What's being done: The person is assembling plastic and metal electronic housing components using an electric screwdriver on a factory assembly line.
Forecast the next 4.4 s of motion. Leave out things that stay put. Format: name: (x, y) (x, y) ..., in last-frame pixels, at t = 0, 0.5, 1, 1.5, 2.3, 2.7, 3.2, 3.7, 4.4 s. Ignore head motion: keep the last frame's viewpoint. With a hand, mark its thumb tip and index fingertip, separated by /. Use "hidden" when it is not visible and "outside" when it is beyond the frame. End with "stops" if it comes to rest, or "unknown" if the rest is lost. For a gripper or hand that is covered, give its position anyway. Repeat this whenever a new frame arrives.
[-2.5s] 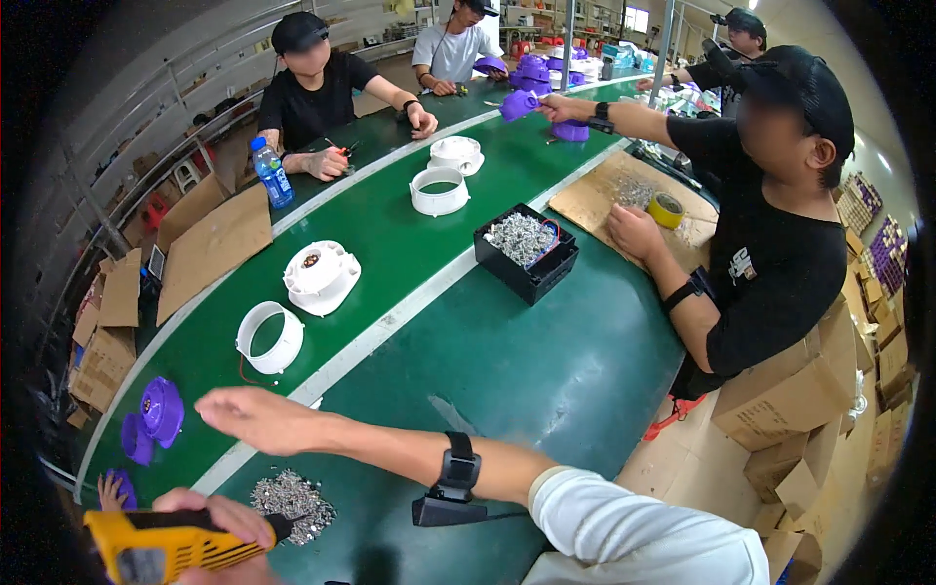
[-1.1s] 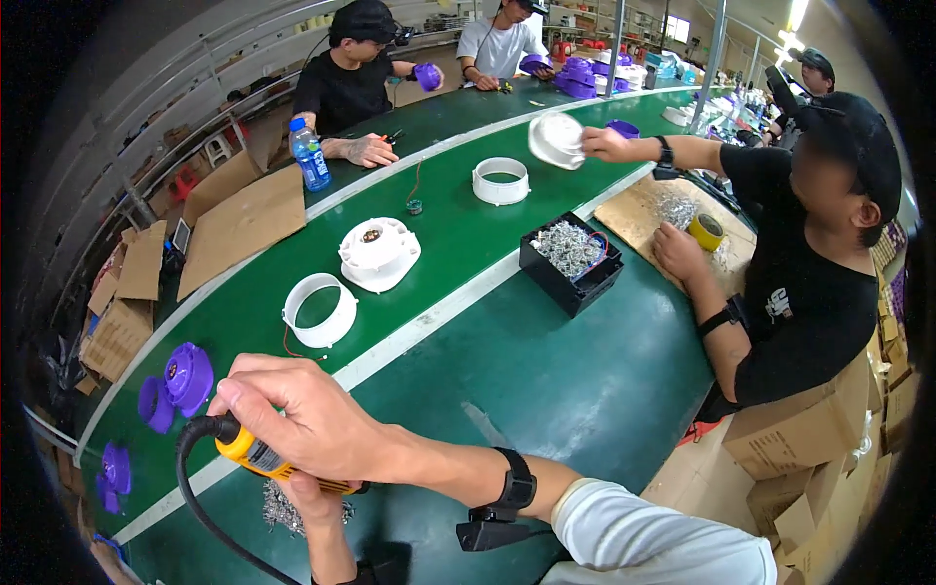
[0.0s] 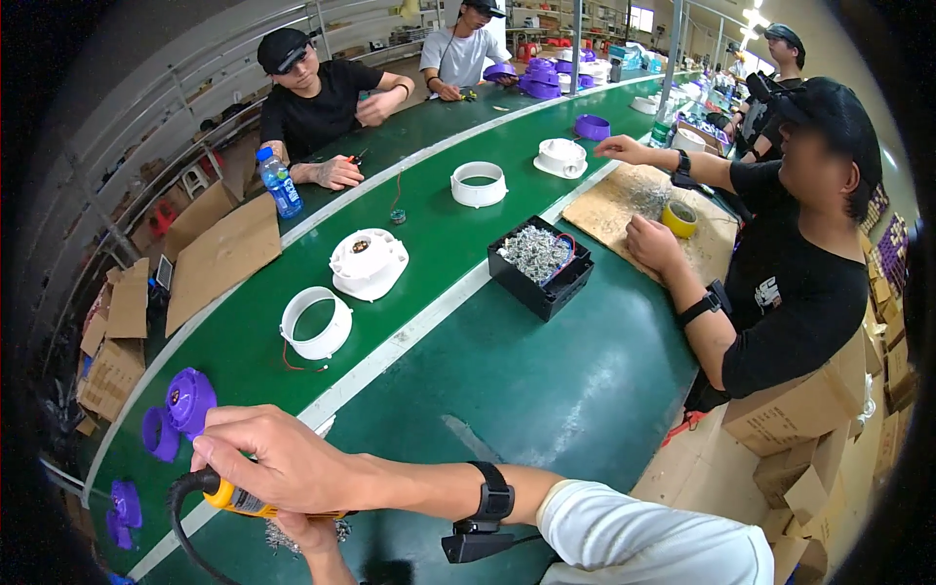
yellow electric screwdriver: (249, 497) (251, 506) (259, 559) outside outside hidden hidden (167, 548) (197, 543)
purple plastic ring with wire: (159, 433) (159, 433) (159, 433) (159, 433) (175, 431) (178, 429) (331, 501) stops
left hand: (263, 513)/(266, 458) (279, 524)/(270, 466) (279, 580)/(277, 517) outside/(191, 551) unknown
right hand: (204, 448)/(216, 464) (201, 464)/(207, 480) (203, 457)/(190, 442) (201, 423)/(206, 414) (188, 441)/(189, 438) (216, 430)/(214, 421) (413, 511)/(368, 467) (355, 531)/(313, 474) (359, 532)/(322, 485)

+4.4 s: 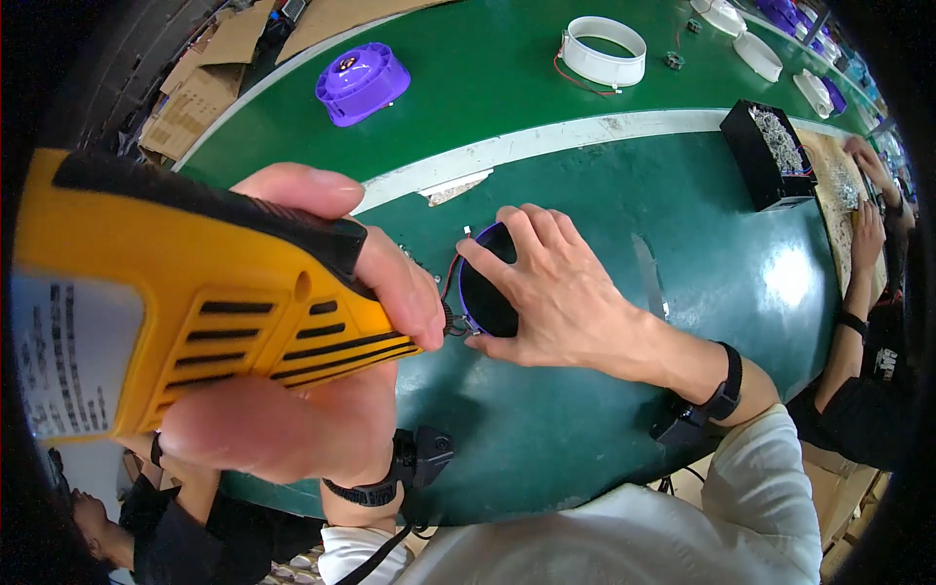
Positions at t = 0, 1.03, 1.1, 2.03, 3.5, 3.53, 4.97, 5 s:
yellow electric screwdriver: (205, 300) (205, 269) (205, 272) (245, 317) (116, 336) (118, 327) (96, 499) (98, 495)
purple plastic ring with wire: (500, 282) (504, 282) (504, 281) (500, 282) (506, 286) (507, 283) (411, 86) (411, 86)
left hand: (133, 441)/(313, 148) (101, 372)/(294, 137) (95, 364)/(304, 142) (216, 541)/(397, 230) (112, 497)/(280, 180) (110, 493)/(274, 183) unknown
right hand: (489, 333)/(476, 245) (486, 333)/(476, 240) (487, 334)/(478, 239) (482, 331)/(477, 237) (497, 347)/(480, 232) (500, 344)/(480, 233) (430, 362)/(406, 260) (416, 353)/(392, 253)

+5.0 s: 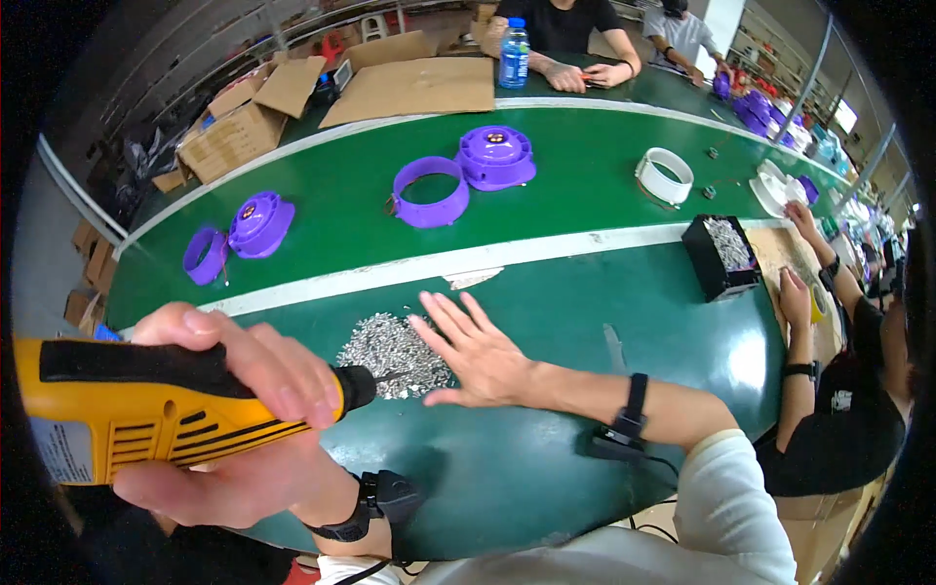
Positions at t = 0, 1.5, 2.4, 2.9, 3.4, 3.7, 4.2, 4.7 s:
yellow electric screwdriver: (178, 407) (416, 264) (491, 234) (495, 223) (509, 205) (508, 207) (517, 201) (511, 218)
left hand: (116, 499)/(191, 299) (418, 300)/(420, 253) (513, 283)/(508, 269) (512, 269)/(502, 243) (523, 264)/(503, 248) (518, 260)/(495, 248) (518, 259)/(494, 246) (529, 273)/(516, 248)
right hand: (430, 402)/(423, 316) (467, 200)/(432, 211) (540, 170)/(464, 195) (543, 160)/(480, 172) (542, 164)/(508, 158) (534, 164)/(508, 155) (553, 161)/(520, 157) (555, 160)/(489, 175)

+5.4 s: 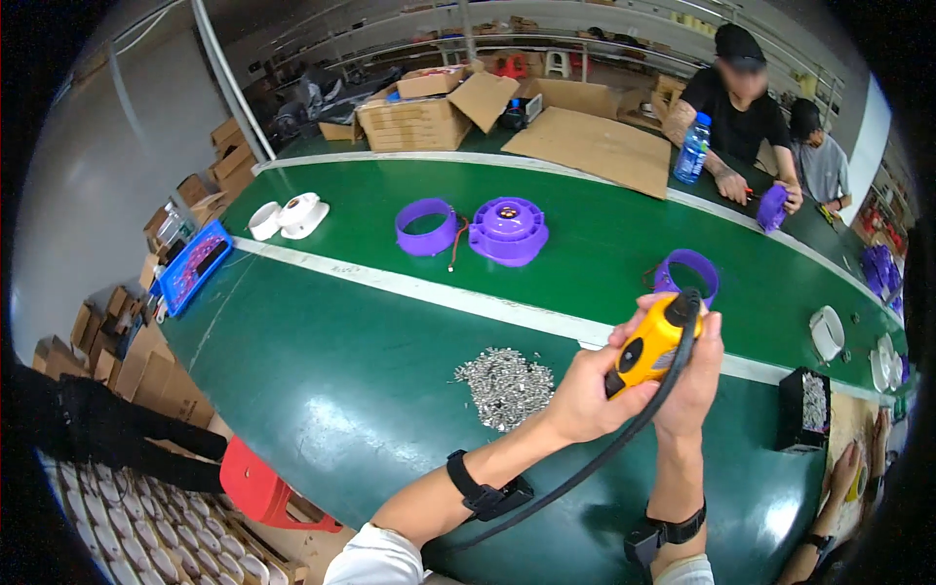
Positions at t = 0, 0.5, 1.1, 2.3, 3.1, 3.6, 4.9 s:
yellow electric screwdriver: (651, 345) (645, 338) (639, 338) (610, 324) (704, 373) (641, 400) hidden
purple plastic ring with wire: (426, 227) (426, 227) (426, 227) (426, 227) (451, 458) (492, 472) (503, 469)
left hand: (650, 389)/(647, 365) (651, 385)/(637, 373) (635, 391)/(643, 343) (450, 222)/(433, 204) (465, 508)/(456, 470) (509, 511)/(499, 428) (522, 507)/(520, 431)
right hand: (720, 311)/(648, 302) (705, 310)/(639, 302) (698, 322)/(645, 286) (575, 380)/(612, 320) (701, 386)/(641, 333) (645, 425)/(581, 373) unknown

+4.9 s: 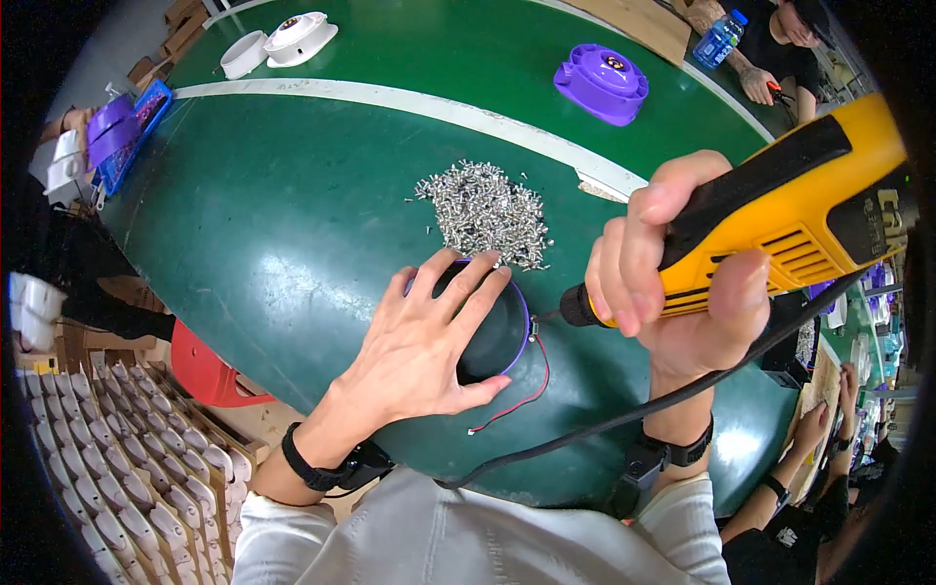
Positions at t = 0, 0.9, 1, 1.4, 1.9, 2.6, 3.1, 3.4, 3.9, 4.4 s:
yellow electric screwdriver: hidden (708, 247) (712, 242) (740, 236) (768, 218) (744, 201) (776, 201) (774, 200) (839, 287) (783, 245)
purple plastic ring with wire: (474, 320) (457, 331) (457, 331) (457, 331) (457, 331) (472, 324) stops
left hand: (495, 375)/(502, 270) (469, 295)/(467, 198) (384, 160)/(443, 139) (444, 187)/(443, 172) (471, 246)/(463, 176) (511, 375)/(512, 271) (515, 376)/(514, 276) (510, 377)/(515, 277) stops

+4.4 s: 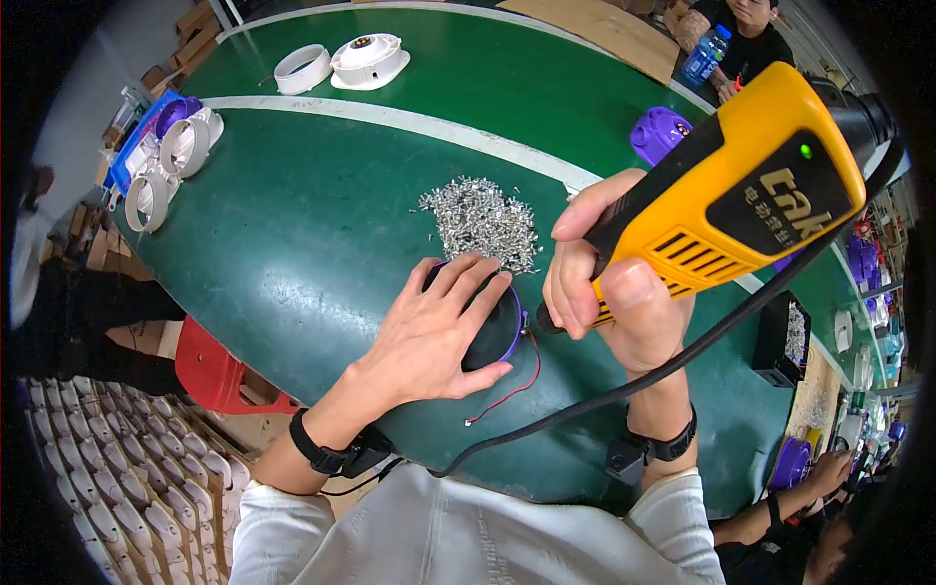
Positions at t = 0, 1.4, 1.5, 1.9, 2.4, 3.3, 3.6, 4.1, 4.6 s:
yellow electric screwdriver: (709, 205) (710, 216) (719, 212) (739, 213) (730, 197) (724, 201) (839, 277) (853, 240) (860, 243)
purple plastic ring with wire: (469, 319) (466, 316) (471, 316) (469, 322) (472, 322) (471, 325) (452, 315) (527, 88) (587, 88)
white plastic ring with wire: (303, 69) (303, 69) (303, 69) (303, 69) (303, 69) (303, 69) (303, 69) (303, 69) (356, 64)
left hand: (503, 362)/(504, 278) (499, 363)/(502, 278) (501, 363)/(504, 277) (501, 365)/(504, 277) (504, 367)/(503, 276) (503, 370)/(498, 274) (436, 385)/(429, 364) (520, 102)/(504, 93) (353, 86)/(348, 59)
right hand: (643, 272)/(579, 213) (618, 300)/(563, 223) (624, 293)/(572, 223) (672, 291)/(608, 210) (629, 255)/(590, 195) (611, 243)/(588, 191) (798, 292)/(720, 188) (797, 227)/(764, 172) (813, 233)/(783, 177)

